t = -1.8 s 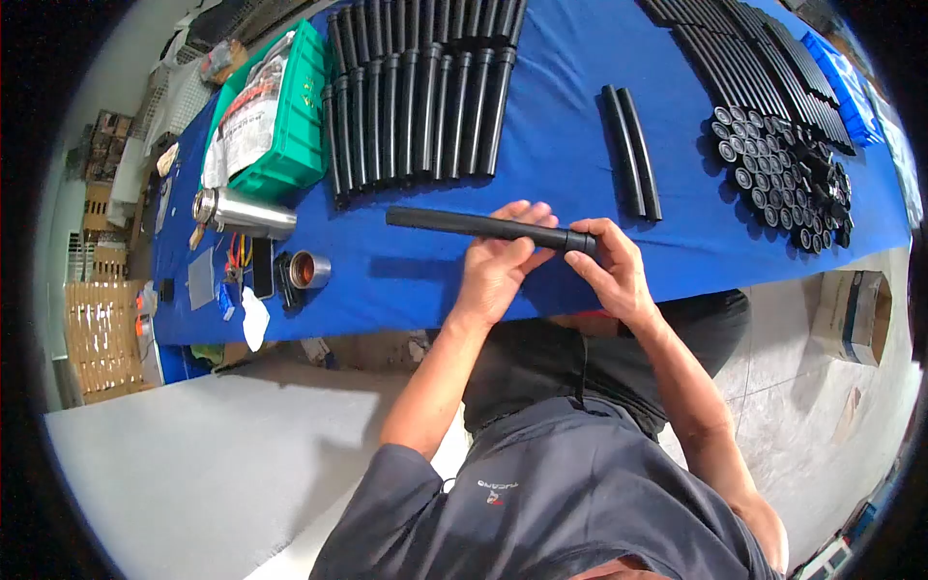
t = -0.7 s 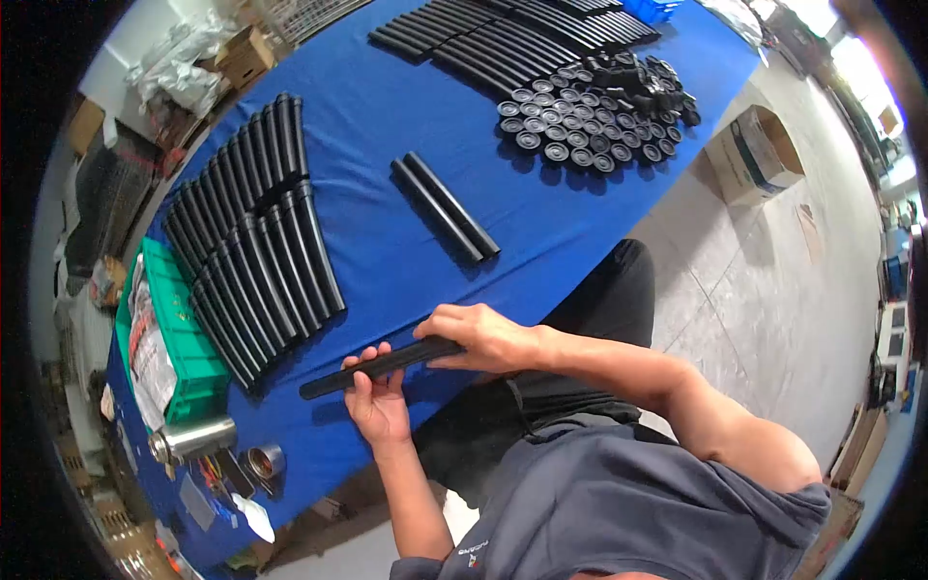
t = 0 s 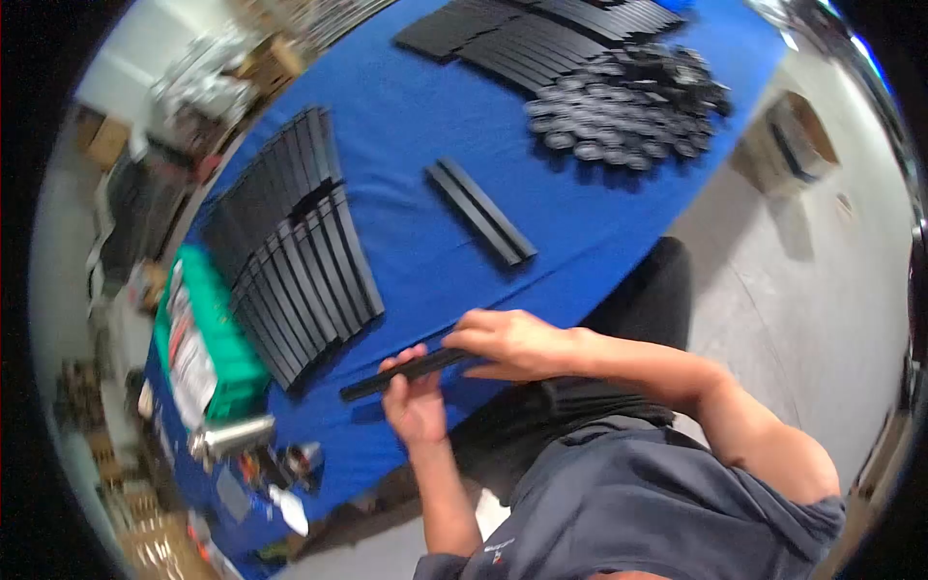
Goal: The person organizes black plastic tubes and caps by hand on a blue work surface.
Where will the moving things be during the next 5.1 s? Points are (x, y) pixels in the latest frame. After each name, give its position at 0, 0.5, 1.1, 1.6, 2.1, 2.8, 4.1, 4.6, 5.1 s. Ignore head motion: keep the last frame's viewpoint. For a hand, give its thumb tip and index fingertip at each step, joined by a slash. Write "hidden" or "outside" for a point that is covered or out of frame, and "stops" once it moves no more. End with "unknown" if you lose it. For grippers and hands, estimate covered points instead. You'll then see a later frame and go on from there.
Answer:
left hand: (395, 381)/(387, 362) (400, 383)/(390, 366) (397, 383)/(387, 369) (399, 385)/(388, 371) (406, 381)/(392, 368) stops

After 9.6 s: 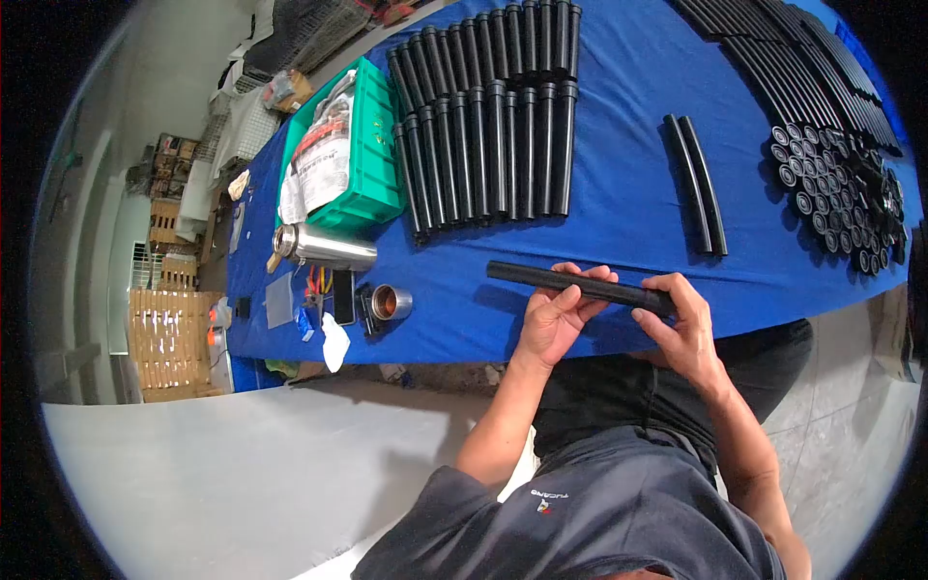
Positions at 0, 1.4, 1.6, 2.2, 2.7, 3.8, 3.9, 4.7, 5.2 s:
black plastic tube with end cap: (583, 286) (579, 289) (580, 289) (579, 289) (581, 288) (499, 85) (462, 69) (416, 64) (403, 62)
left hand: (576, 289)/(579, 268) (577, 296)/(577, 270) (575, 294)/(581, 268) (575, 296)/(581, 270) (577, 297)/(580, 270) (514, 129)/(489, 115) (477, 88)/(454, 81) (450, 56)/(438, 56) (440, 48)/(421, 54)
right hand: (640, 309)/(651, 285) (646, 311)/(656, 289) (643, 316)/(652, 294) (647, 313)/(656, 296) (648, 307)/(653, 294) (711, 118)/(713, 111) stops

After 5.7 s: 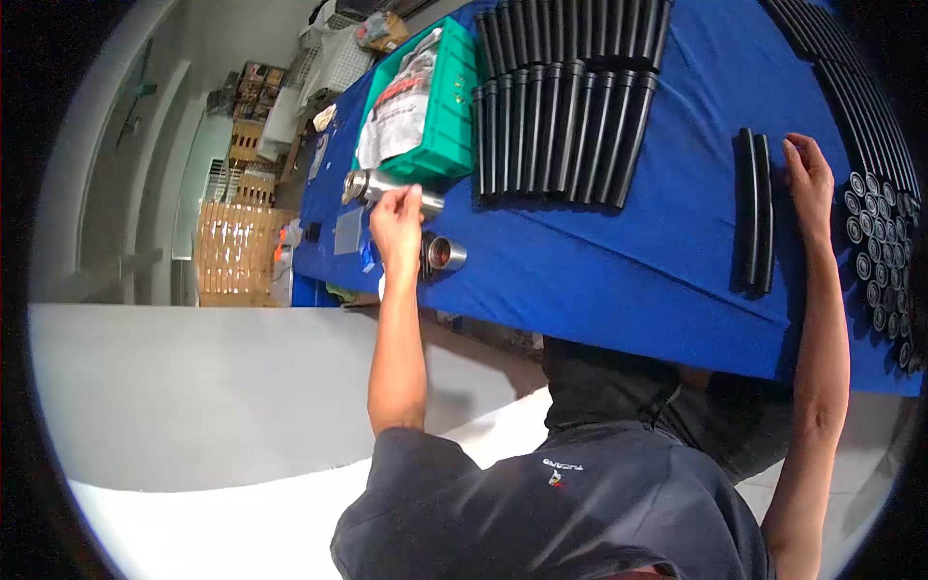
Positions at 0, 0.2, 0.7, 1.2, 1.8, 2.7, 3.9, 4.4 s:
stainless steel thermos cup lid: (447, 254) (447, 254) (443, 254) (451, 251) (644, 490) outside (636, 559) (653, 479)
left hand: (418, 188)/(415, 193) (418, 256)/(417, 260) (465, 256)/(418, 247) (479, 258)/(436, 236) (658, 506)/(671, 425) unknown
right hand: (788, 142)/(787, 137) (793, 143)/(792, 139) (804, 182)/(805, 174) (803, 184)/(804, 177) (801, 185)/(803, 182) stops

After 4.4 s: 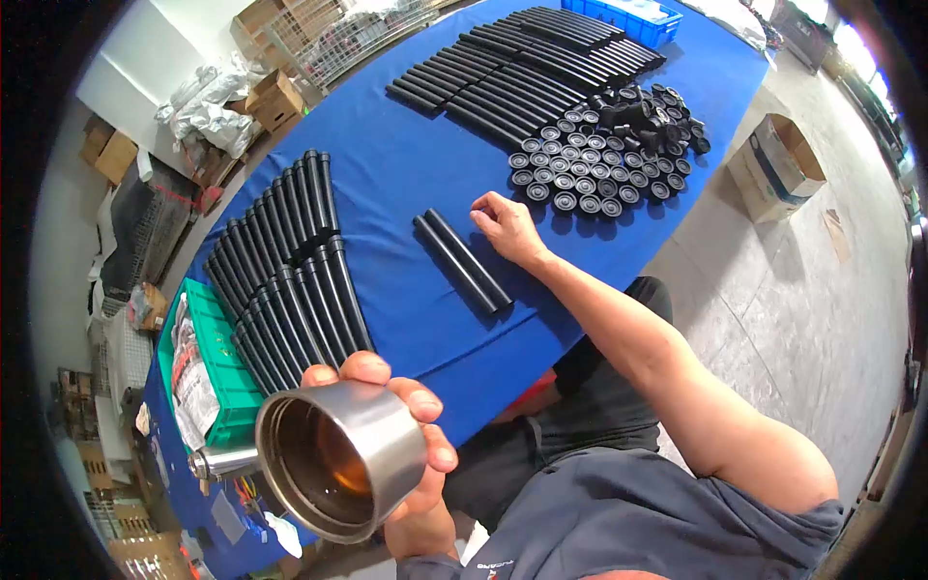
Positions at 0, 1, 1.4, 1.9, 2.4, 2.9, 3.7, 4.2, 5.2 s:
stainless steel thermos cup lid: (342, 458) (439, 565) outside outside (395, 563) (376, 523) (373, 502) (411, 529) hidden
left hand: (305, 521)/(318, 355) outside/(398, 489) outside/(330, 523) outside (298, 534)/(354, 464) (327, 489)/(324, 411) (325, 494)/(337, 410) (330, 513)/(375, 439) unknown

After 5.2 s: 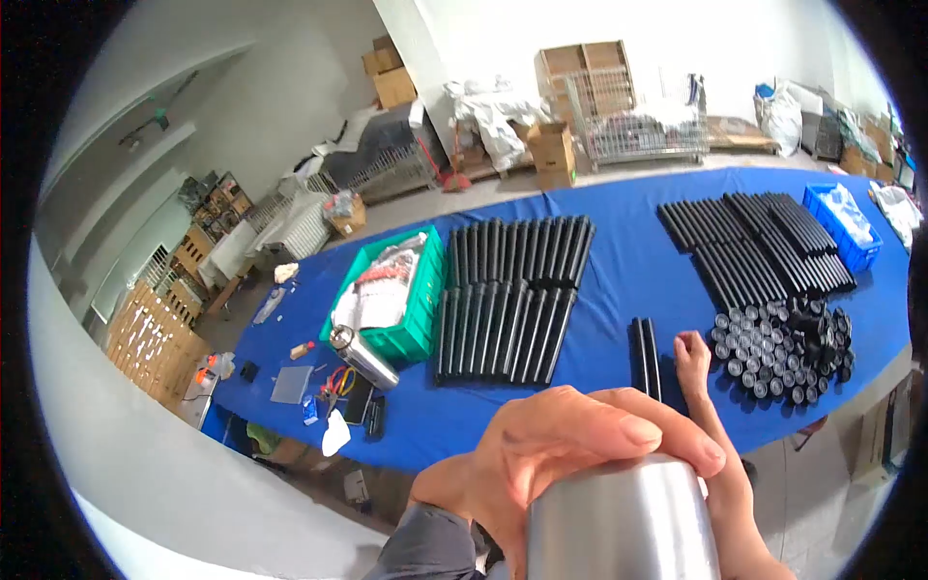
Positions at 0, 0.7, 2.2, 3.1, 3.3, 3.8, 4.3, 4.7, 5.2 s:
stainless steel thermos cup lid: (621, 525) hidden (378, 482) (337, 332) stops

